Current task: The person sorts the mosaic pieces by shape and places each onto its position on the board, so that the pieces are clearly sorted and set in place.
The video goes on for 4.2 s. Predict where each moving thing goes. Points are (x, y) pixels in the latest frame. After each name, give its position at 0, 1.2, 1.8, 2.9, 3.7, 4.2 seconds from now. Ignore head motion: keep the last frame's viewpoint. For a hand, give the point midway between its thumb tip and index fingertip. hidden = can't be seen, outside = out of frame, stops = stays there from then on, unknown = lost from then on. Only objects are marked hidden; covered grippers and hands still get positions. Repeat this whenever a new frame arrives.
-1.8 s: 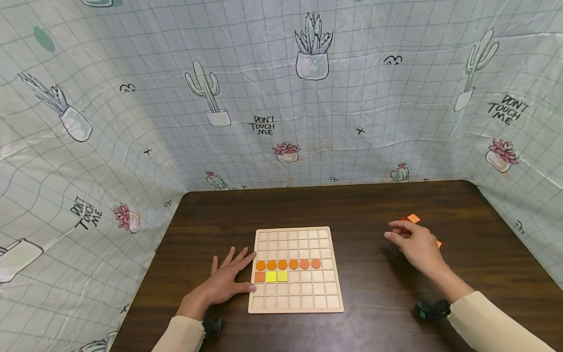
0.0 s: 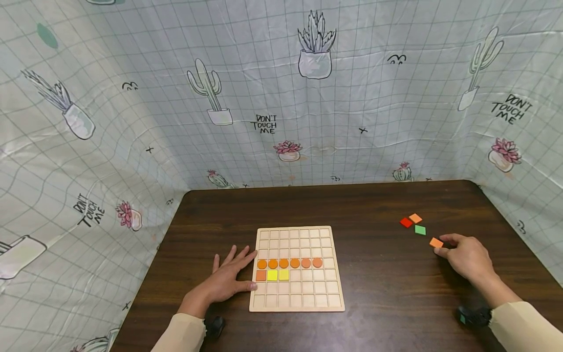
orange square mosaic tile: (436, 242) (438, 239) (434, 239) (400, 239) (377, 239) (367, 243)
right hand: (439, 242) (441, 240) (436, 239) (401, 237) (378, 237) (369, 244)

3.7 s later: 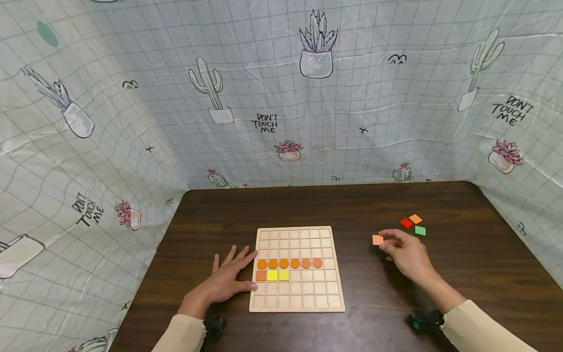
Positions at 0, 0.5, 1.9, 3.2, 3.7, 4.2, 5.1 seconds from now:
orange square mosaic tile: (377, 240) (368, 244) (331, 250) (299, 267) (297, 271) stops
right hand: (378, 238) (370, 244) (334, 249) (303, 265) (301, 269) (300, 271) (298, 275)

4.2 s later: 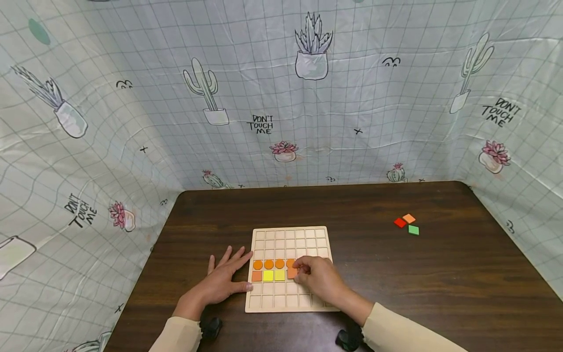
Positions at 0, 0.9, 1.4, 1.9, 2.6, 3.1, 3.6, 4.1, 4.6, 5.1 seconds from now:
right hand: (295, 271) (294, 275) (294, 274) (295, 274) (299, 268) (314, 254) (335, 240) (358, 230) (383, 226) (405, 225)

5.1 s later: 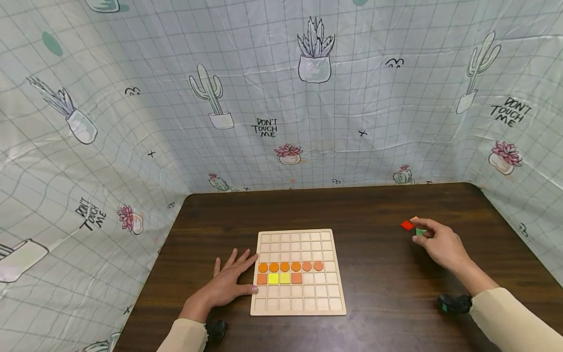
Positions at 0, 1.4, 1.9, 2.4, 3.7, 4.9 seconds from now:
green square mosaic tile: (421, 232) (421, 234) (420, 236) (426, 231) (405, 233) (388, 234)
right hand: (412, 227) (421, 233) (422, 235) (426, 228) (407, 232) (390, 235)

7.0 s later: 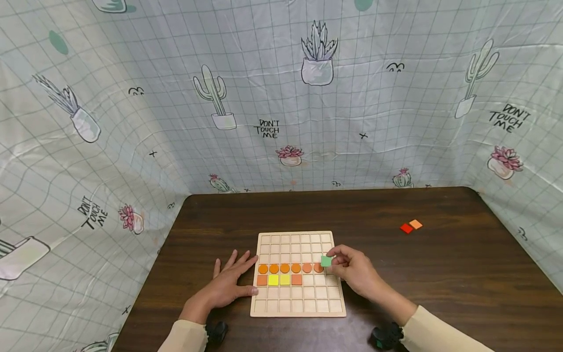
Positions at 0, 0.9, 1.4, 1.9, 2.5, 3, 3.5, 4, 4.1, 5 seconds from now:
green square mosaic tile: (326, 262) (314, 271) (311, 275) (309, 279) stops
right hand: (328, 261) (318, 270) (314, 275) (312, 279) (310, 280) (310, 279) (311, 279) (314, 275) (315, 273) (337, 250)

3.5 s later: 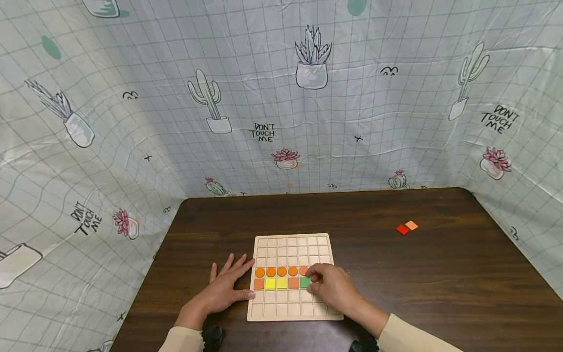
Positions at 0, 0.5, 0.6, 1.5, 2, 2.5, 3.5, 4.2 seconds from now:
right hand: (308, 282) (311, 277) (312, 276) (334, 252) (358, 237) (389, 226) (400, 232) (397, 234)

